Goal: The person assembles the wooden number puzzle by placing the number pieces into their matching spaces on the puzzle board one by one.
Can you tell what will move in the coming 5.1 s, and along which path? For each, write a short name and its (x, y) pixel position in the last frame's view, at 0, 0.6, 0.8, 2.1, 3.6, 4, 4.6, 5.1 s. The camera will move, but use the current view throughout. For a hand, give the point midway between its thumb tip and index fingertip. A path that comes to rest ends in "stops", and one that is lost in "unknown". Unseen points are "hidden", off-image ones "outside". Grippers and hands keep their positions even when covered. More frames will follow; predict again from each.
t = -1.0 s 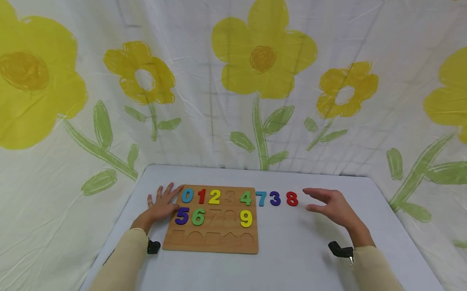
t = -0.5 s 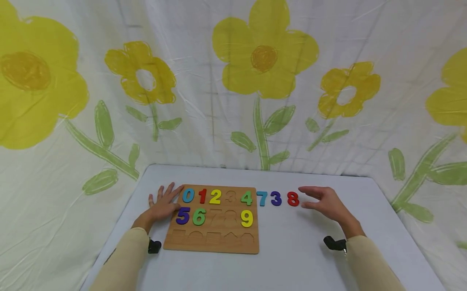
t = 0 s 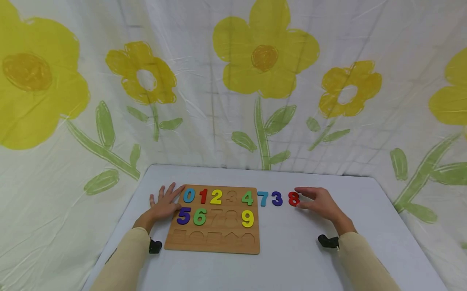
red number 8 piece: (294, 199) (294, 199) (294, 199) (270, 202) (231, 217) stops
right hand: (293, 198) (291, 199) (292, 199) (267, 202) (226, 218) (225, 219) (238, 209) (271, 201)

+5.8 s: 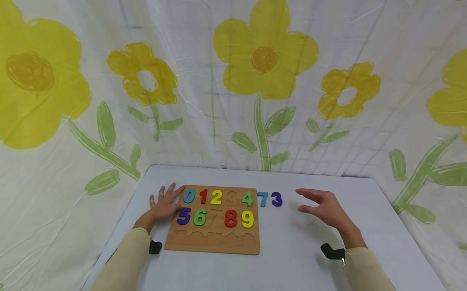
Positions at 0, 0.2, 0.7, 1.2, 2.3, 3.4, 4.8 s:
purple number 3 piece: (277, 199) (277, 199) (277, 199) (277, 199) (270, 189) (239, 190) (232, 197)
right hand: (294, 201) (291, 201) (280, 198) (273, 199) (267, 189) (234, 191) (227, 198)

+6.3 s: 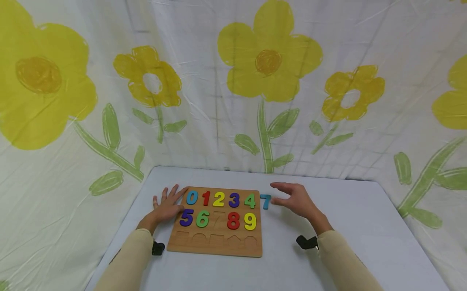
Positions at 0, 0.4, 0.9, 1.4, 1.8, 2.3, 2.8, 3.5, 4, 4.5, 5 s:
light blue number 7 piece: (266, 201) (266, 201) (266, 201) (266, 200) (268, 197) (256, 198) (237, 206) (220, 216) (218, 219) stops
right hand: (267, 194) (267, 198) (263, 201) (263, 201) (265, 197) (254, 199) (233, 207) (216, 218) (212, 220) (221, 215) (263, 211)

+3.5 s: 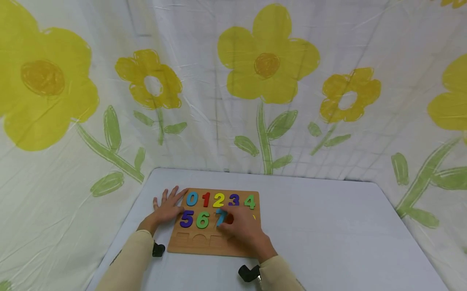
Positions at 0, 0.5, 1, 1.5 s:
right hand: (216, 219) (212, 221) (221, 215) (263, 212)

